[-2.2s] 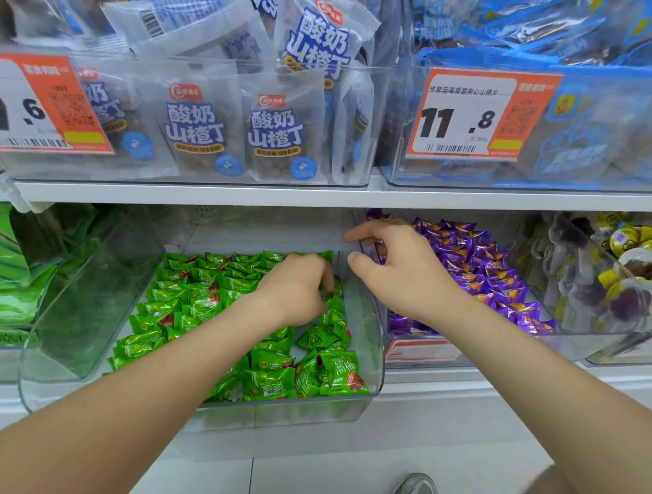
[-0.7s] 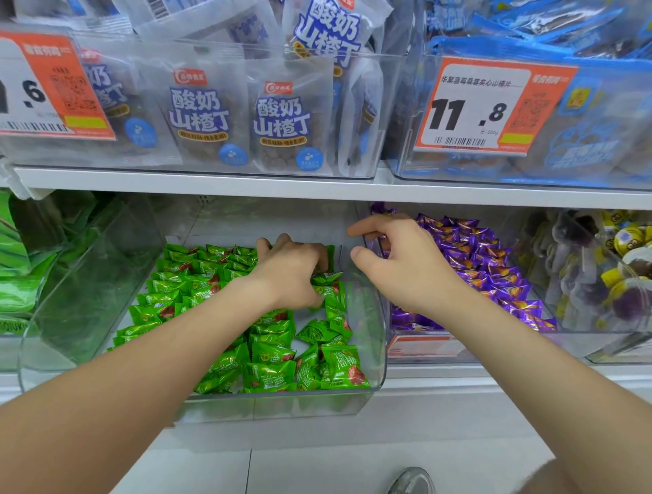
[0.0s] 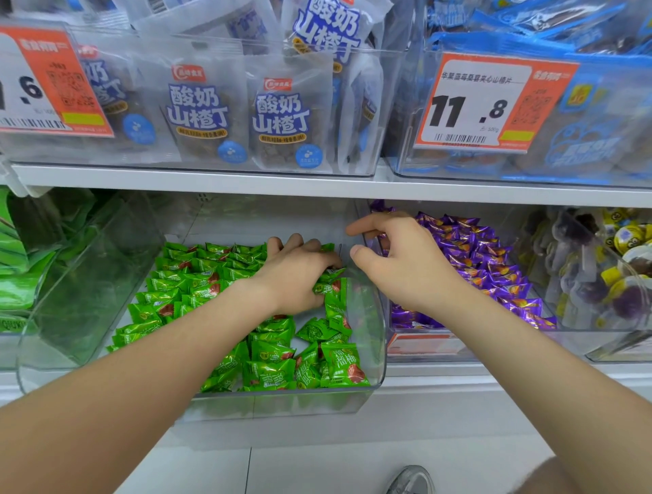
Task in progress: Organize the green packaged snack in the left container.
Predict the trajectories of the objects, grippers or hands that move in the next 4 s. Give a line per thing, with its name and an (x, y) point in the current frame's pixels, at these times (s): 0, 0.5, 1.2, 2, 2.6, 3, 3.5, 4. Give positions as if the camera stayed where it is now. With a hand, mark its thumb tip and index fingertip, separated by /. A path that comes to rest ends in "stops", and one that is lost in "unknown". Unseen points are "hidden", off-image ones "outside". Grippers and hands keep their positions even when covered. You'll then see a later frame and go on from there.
green snack packet: (330, 278) (328, 281) (321, 281) (312, 283) (314, 278) (310, 277) (311, 279) hidden
green snack packet: (339, 319) (339, 319) (339, 319) (339, 319) (339, 319) (339, 319) (339, 319) (326, 310)
left hand: (323, 295)/(340, 260) (321, 308)/(325, 268) (324, 301)/(297, 277) (300, 286)/(297, 279) (298, 282)/(292, 279) (299, 281)/(296, 273) (319, 289)/(302, 272) (310, 290)/(305, 268)
right hand: (356, 247)/(346, 230) (356, 247)/(346, 230) (355, 258)/(345, 257) (323, 291)/(320, 266) (324, 267)/(314, 260) (316, 300)/(321, 263) (319, 280)/(315, 258) (333, 311)/(328, 301)

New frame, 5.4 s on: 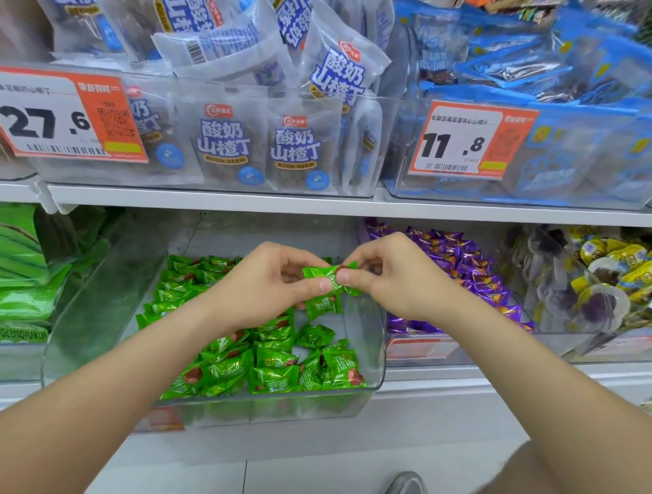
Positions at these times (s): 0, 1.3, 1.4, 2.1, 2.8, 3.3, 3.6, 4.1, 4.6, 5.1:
green snack packet: (331, 278) (333, 298) (333, 298) (333, 298) (333, 298) (333, 298) (333, 298) (333, 298) hidden hidden
green snack packet: (315, 336) (322, 337) (323, 337) (323, 291) (338, 324) (330, 311) (328, 316) (325, 318) (325, 318) hidden
green snack packet: (342, 369) (342, 369) (342, 369) (342, 369) (342, 369) (342, 369) (342, 369) (343, 369) (319, 288) (325, 319)
left hand: (332, 283)/(337, 277) (308, 344)/(331, 318) (312, 344)/(327, 314) (321, 311)/(332, 286) (342, 331)/(327, 314) (326, 317)/(321, 298) (330, 322)/(324, 294) (345, 363)/(340, 352) (317, 294)/(317, 273) (332, 326)/(325, 305)
right hand: (336, 274)/(340, 275) (351, 263)/(339, 251) (350, 264)/(337, 252) (318, 297)/(323, 285) (369, 257)/(355, 250) (362, 264)/(346, 256) (358, 266)/(342, 259) (357, 267)/(341, 259) (329, 289)/(324, 268) (356, 281)/(346, 258)

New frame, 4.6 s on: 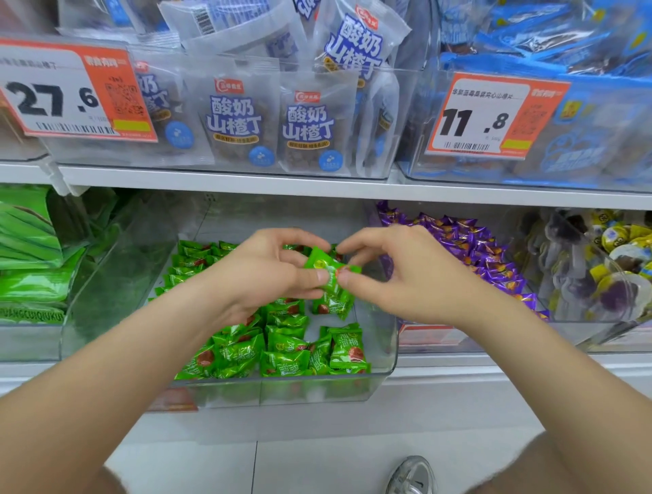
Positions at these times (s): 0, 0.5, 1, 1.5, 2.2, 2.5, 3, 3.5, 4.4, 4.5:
green snack packet: (330, 272) (336, 304) (345, 309) (352, 312) hidden hidden hidden hidden hidden hidden
green snack packet: (347, 348) (347, 348) (347, 348) (348, 346) (346, 330) (323, 269) (326, 299) (325, 317) (329, 310) hidden
left hand: (328, 279)/(328, 257) (342, 311)/(336, 291) (342, 318)/(337, 298) (366, 351)/(349, 330) (359, 346)/(349, 320) (314, 268)/(311, 265) (249, 330)/(253, 308) (306, 331)/(309, 314) (320, 323)/(316, 311) (316, 324)/(311, 313)
right hand: (340, 273)/(336, 252) (368, 266)/(357, 243) (362, 274)/(352, 255) (361, 276)/(350, 256) (359, 273)/(350, 255) (309, 272)/(310, 250) (319, 301)/(312, 284) (334, 299)/(318, 289) (340, 289)/(324, 285) (338, 318)/(323, 312)

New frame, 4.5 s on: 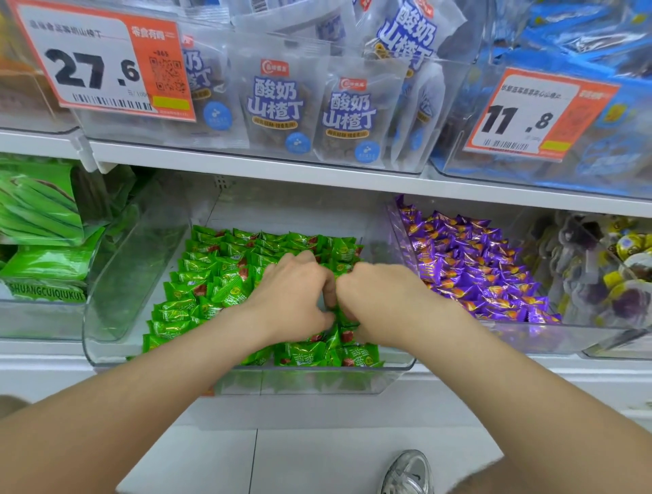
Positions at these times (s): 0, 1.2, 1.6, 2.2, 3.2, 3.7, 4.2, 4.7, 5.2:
green snack packet: (349, 333) (351, 285) (344, 303) (361, 321) (358, 329) stops
green snack packet: (332, 348) (332, 348) (332, 348) (332, 348) (343, 352) (352, 283) (376, 264) (387, 265) (388, 263)
left hand: (333, 316)/(330, 306) (348, 291)/(348, 269) (352, 305)/(347, 293) (355, 325)/(357, 312) (357, 337)/(318, 339) (343, 258)/(345, 287) (373, 280)/(361, 292) (356, 356)/(329, 338) (355, 358)/(335, 337)
right hand: (356, 311)/(342, 305) (351, 313)/(348, 262) (365, 290)/(360, 240) (381, 280)/(367, 262) (374, 280)/(360, 269) (346, 306)/(358, 269) (362, 274)/(368, 266) (369, 267)/(375, 254) (368, 267)/(373, 249)

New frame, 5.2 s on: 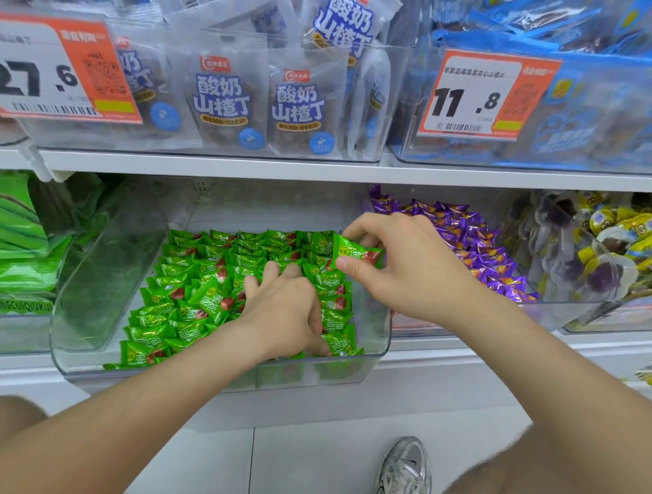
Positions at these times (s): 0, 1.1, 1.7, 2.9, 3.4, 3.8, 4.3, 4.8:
green snack packet: (357, 254) (338, 343) (321, 342) (328, 344) stops
green snack packet: hidden hidden hidden (279, 254) (277, 222) (319, 217) (322, 217) (325, 220)
left hand: (334, 350)/(314, 331) (327, 357)/(312, 342) (297, 301)/(301, 297) (298, 250)/(301, 245) (274, 222)/(292, 215) (319, 225)/(320, 212) (317, 223)/(326, 216) (312, 217)/(323, 216)
right hand: (335, 259)/(342, 241) (356, 340)/(338, 330) (352, 344)/(335, 341) (311, 254)/(312, 242) (364, 232)/(378, 213) (365, 223)/(367, 203) stops

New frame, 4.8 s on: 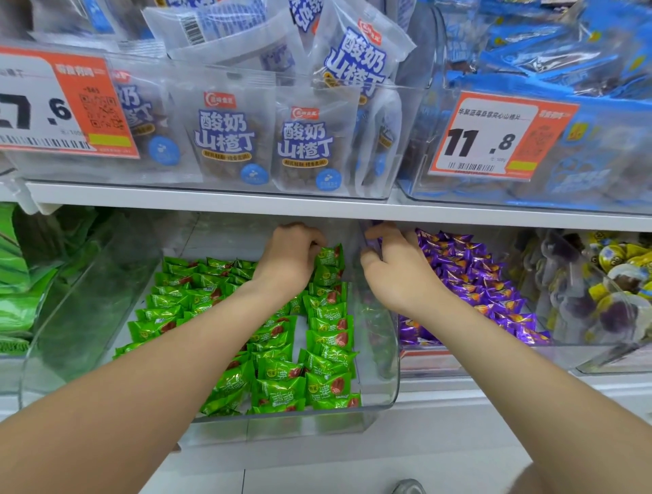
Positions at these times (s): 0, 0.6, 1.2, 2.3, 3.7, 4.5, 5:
clear plastic bin: (220, 328) (230, 329) (233, 330) (233, 330) (238, 301) (245, 299) (245, 299)
green snack packet: (329, 257) (302, 260) stops
left hand: (313, 247)/(325, 246) (247, 271)/(274, 265) (249, 350)/(259, 318) (280, 335)/(268, 285) (190, 365)/(187, 351) (244, 312)/(240, 278) (255, 308)/(258, 267)
right hand: (369, 252)/(366, 235) (340, 279)/(340, 244) (316, 380)/(307, 339) (329, 348)/(330, 292) (277, 341)/(267, 328) (303, 315)/(313, 276) (305, 287)/(308, 249)

